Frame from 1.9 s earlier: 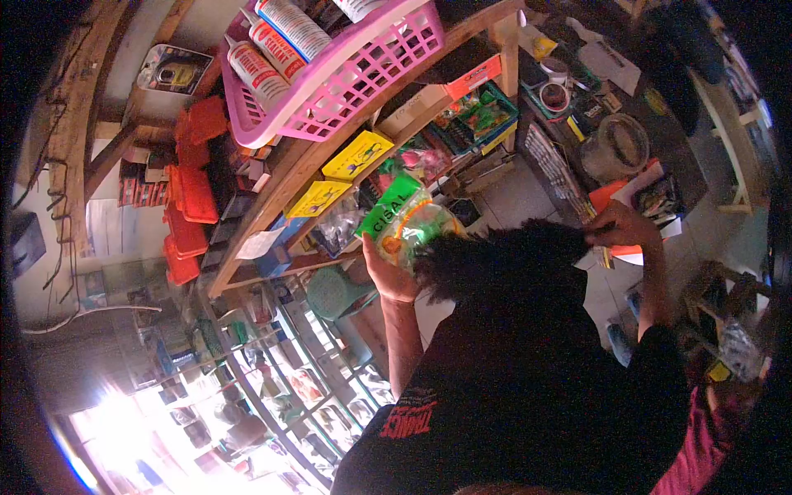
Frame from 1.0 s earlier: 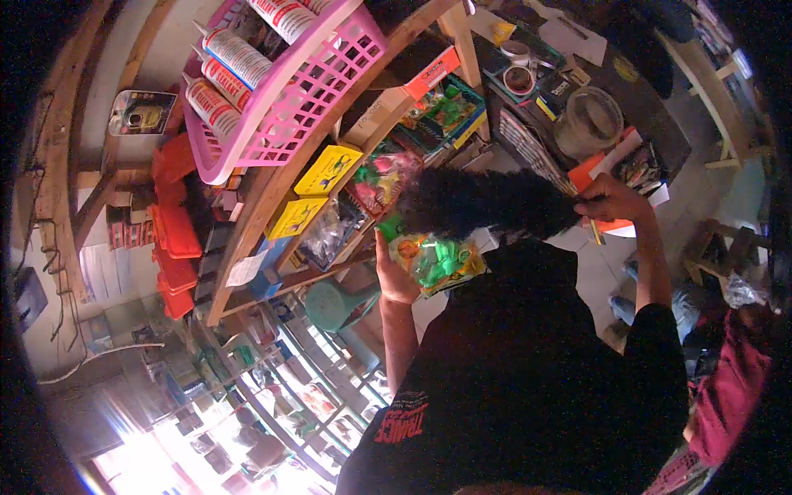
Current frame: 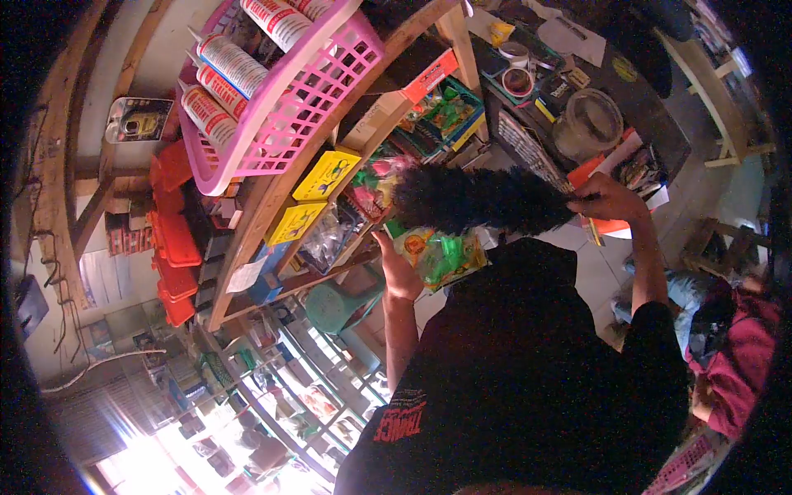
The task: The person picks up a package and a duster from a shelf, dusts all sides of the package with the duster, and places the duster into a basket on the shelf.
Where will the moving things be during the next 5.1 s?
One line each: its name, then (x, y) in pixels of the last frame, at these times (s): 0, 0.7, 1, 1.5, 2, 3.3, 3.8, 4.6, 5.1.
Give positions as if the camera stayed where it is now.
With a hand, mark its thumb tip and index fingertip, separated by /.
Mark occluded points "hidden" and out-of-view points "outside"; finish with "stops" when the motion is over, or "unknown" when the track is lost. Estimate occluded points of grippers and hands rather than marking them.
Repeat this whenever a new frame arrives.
green CISAL plastic package: (437, 251) (437, 255) (435, 253) (406, 246) (389, 230) (387, 230) (384, 235) (431, 246) (437, 248)
black feather duster: (489, 202) (475, 210) (476, 207) (468, 216) (474, 218) (492, 241) (493, 239) (500, 240) (507, 180)
left hand: (379, 231)/(413, 211) (376, 240)/(407, 220) (373, 240)/(408, 218) (358, 241)/(390, 209) (348, 249)/(385, 207) (348, 256)/(376, 218) (348, 259)/(378, 220) (371, 239)/(408, 220) (372, 233)/(414, 212)
right hand: (573, 209)/(576, 200) (565, 217)/(567, 211) (563, 224)/(561, 215) (556, 237)/(555, 229) (560, 239)/(562, 235) (572, 239)/(586, 243) (576, 238)/(583, 240) (584, 222)/(599, 227) (590, 212)/(601, 218)

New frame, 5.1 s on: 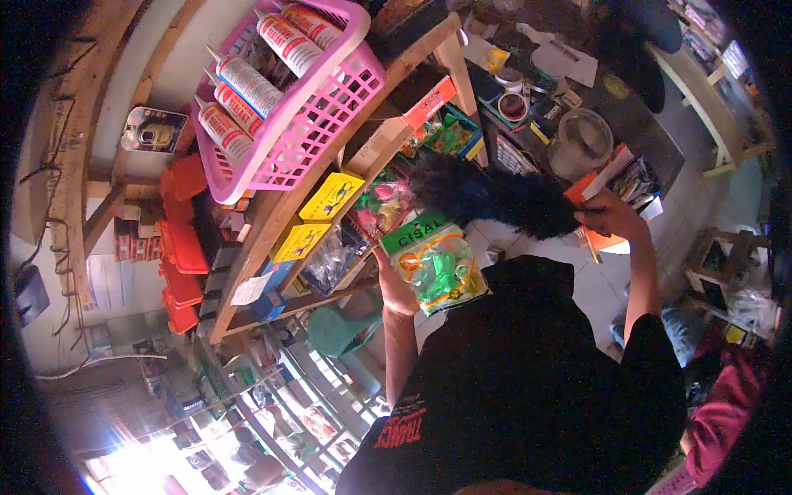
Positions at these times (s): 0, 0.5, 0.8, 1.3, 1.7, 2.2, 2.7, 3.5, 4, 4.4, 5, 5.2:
green CISAL plastic package: (434, 262) (455, 277) (447, 291) (398, 290) (311, 295) (297, 231) (328, 230) (359, 177) (371, 184) (373, 188) (363, 200) (362, 197)
black feather duster: (501, 198) (508, 207) (493, 251) (477, 251) (375, 266) (388, 261) (403, 264) (417, 229) (447, 213) (451, 203) (444, 191) (460, 179)
left hand: (373, 248)/(413, 229) (389, 261)/(424, 237) (393, 267)/(415, 251) (366, 276)/(390, 267) (287, 291)/(301, 274) (275, 222)/(307, 218) (297, 196)/(340, 206) (328, 147)/(374, 152) (345, 144)/(390, 153) (344, 147)/(384, 156) (323, 143)/(382, 148) (323, 142)/(382, 154)
right hand: (580, 224)/(592, 230) (591, 229)/(607, 239) (574, 256)/(593, 262) (553, 284)/(567, 292) (437, 316)/(453, 331) (438, 335)/(442, 347) (448, 345)/(452, 360) (462, 308)/(465, 318) (490, 294)/(493, 313) (511, 268)/(519, 288) (518, 254)/(532, 272) (524, 249)/(535, 267)

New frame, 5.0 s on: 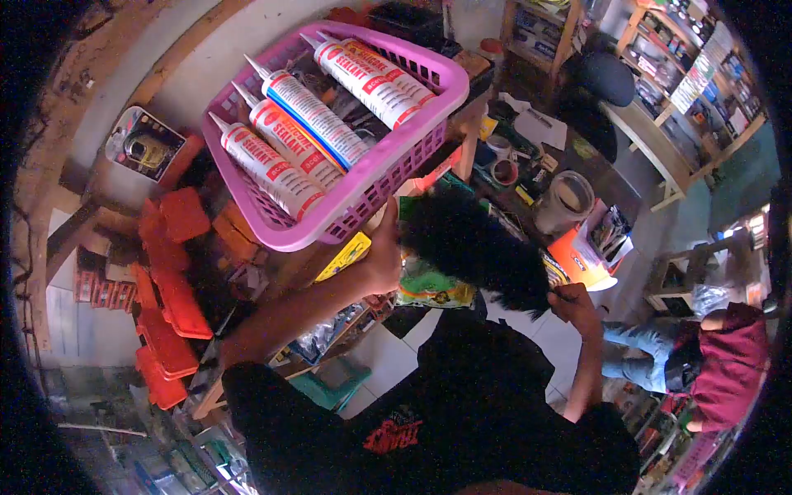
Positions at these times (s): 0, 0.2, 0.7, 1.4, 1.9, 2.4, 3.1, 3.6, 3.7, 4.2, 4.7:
black feather duster: (476, 250) (495, 238) (477, 257) (480, 254) (481, 259) (482, 259) (509, 259) (499, 265) (495, 263) (485, 248) (473, 269)
left hand: (392, 195)/(446, 206) (397, 194)/(448, 212) (384, 201)/(442, 213) (398, 206)/(441, 215) (420, 228)/(432, 217) (406, 219)/(433, 226) (413, 218)/(439, 225) (407, 212)/(421, 218) (407, 211)/(427, 215) (395, 205)/(427, 214) (396, 207)/(440, 222)
right hand: (550, 297)/(561, 311) (558, 292)/(567, 305) (555, 295)/(572, 303) (554, 294)/(565, 305) (555, 298)/(568, 310) (558, 297)/(571, 309) (574, 301)/(582, 316) (567, 304)/(579, 318) (566, 303)/(577, 315) (549, 299)/(559, 314) (541, 312)/(549, 324)

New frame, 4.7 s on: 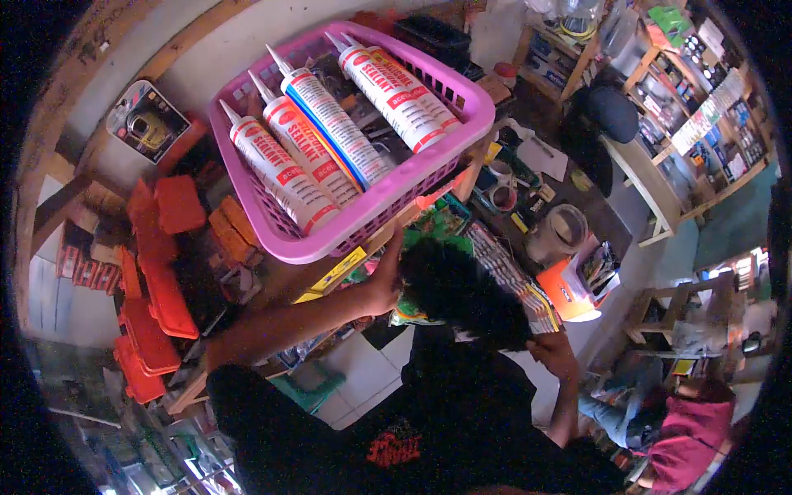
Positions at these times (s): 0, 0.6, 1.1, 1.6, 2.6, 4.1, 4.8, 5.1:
green CISAL plastic package: (431, 277) (434, 271) (439, 271) (447, 281) (430, 311) (430, 313) (440, 311) (440, 328)
black feather duster: (468, 293) (466, 321) (470, 324) (487, 310) (473, 300) (468, 298) (485, 323) (433, 321)
left hand: (402, 226)/(443, 245) (403, 223)/(442, 243) (409, 225)/(436, 235) (430, 265)/(442, 252) (396, 309)/(406, 312) (416, 320)/(434, 293) (434, 337)/(448, 309) (414, 341)/(426, 310)
right hand: (530, 341)/(536, 353) (536, 347)/(545, 361) (541, 352)/(552, 362) (552, 346)/(561, 352) (537, 340)/(535, 346) (537, 332)/(538, 338) (541, 345)/(548, 356) (511, 343)/(511, 347)

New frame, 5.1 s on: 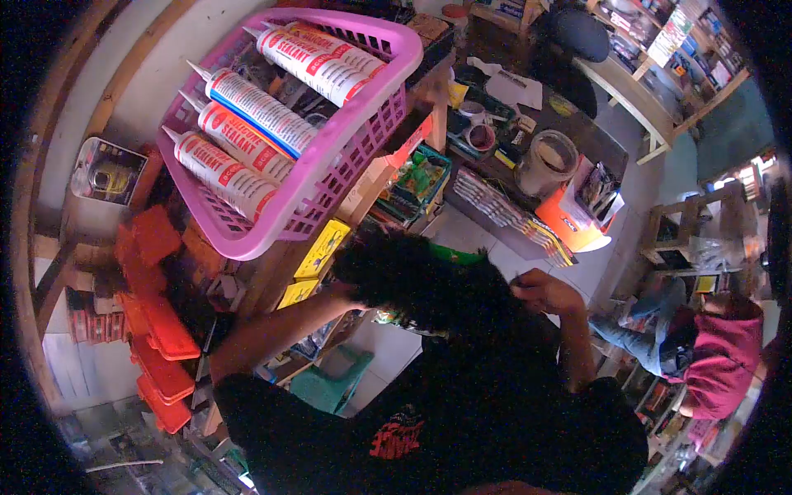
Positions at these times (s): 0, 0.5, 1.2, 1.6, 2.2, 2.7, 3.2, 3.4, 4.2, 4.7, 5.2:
green CISAL plastic package: (433, 287) (423, 267) (423, 282) (425, 273) (424, 279) (423, 275) (422, 274) (419, 284) (416, 262) (417, 262) (406, 232)
black feather duster: (427, 281) (498, 256) (464, 260) (468, 249) (457, 255) (469, 256) (470, 258) (451, 264) (469, 248) (462, 242) (455, 247)
left hand: (408, 307)/(415, 272) (427, 292)/(438, 261) (418, 304)/(432, 267) (428, 300)/(432, 268) (427, 298)/(433, 264) (427, 297)/(434, 262) (424, 292)/(431, 261) (422, 300)/(430, 266) (409, 276)/(414, 264) (415, 271)/(418, 262) (384, 206)/(422, 208)
right hand: (514, 289)/(516, 292) (559, 284)/(567, 286) (538, 284)/(537, 290) (528, 279)/(530, 284) (523, 284)/(523, 284) (529, 283)/(528, 285) (526, 284)/(530, 295) (522, 286)/(520, 290) (525, 279)/(525, 281) (522, 278)/(528, 281) (532, 302)/(528, 299)

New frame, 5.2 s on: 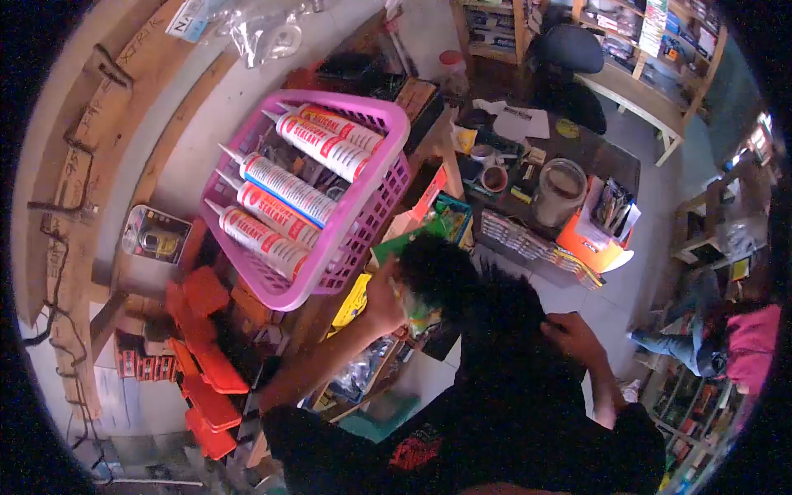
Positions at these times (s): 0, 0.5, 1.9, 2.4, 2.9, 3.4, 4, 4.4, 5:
green CISAL plastic package: (418, 280) (414, 272) (438, 300) (443, 297) (443, 301) (460, 270) (431, 282) stops
black feather duster: (470, 287) (480, 295) (494, 317) (504, 238) (470, 216) (476, 176) (475, 188) (491, 272) (478, 332)
left hand: (396, 261)/(431, 258) (385, 250)/(422, 246) (406, 261)/(447, 266) (409, 270)/(451, 272) (418, 275)/(453, 280) (422, 273)/(437, 267) (394, 255)/(446, 264) (401, 259)/(440, 267) (401, 264)/(436, 263)
right hand: (546, 328)/(544, 326) (548, 338)/(553, 341) (566, 329)/(569, 333) (543, 314)/(542, 300) (476, 309)/(475, 294) (472, 284)/(477, 268) (511, 271)/(505, 276) (557, 319)/(562, 324) (561, 322)/(554, 314)

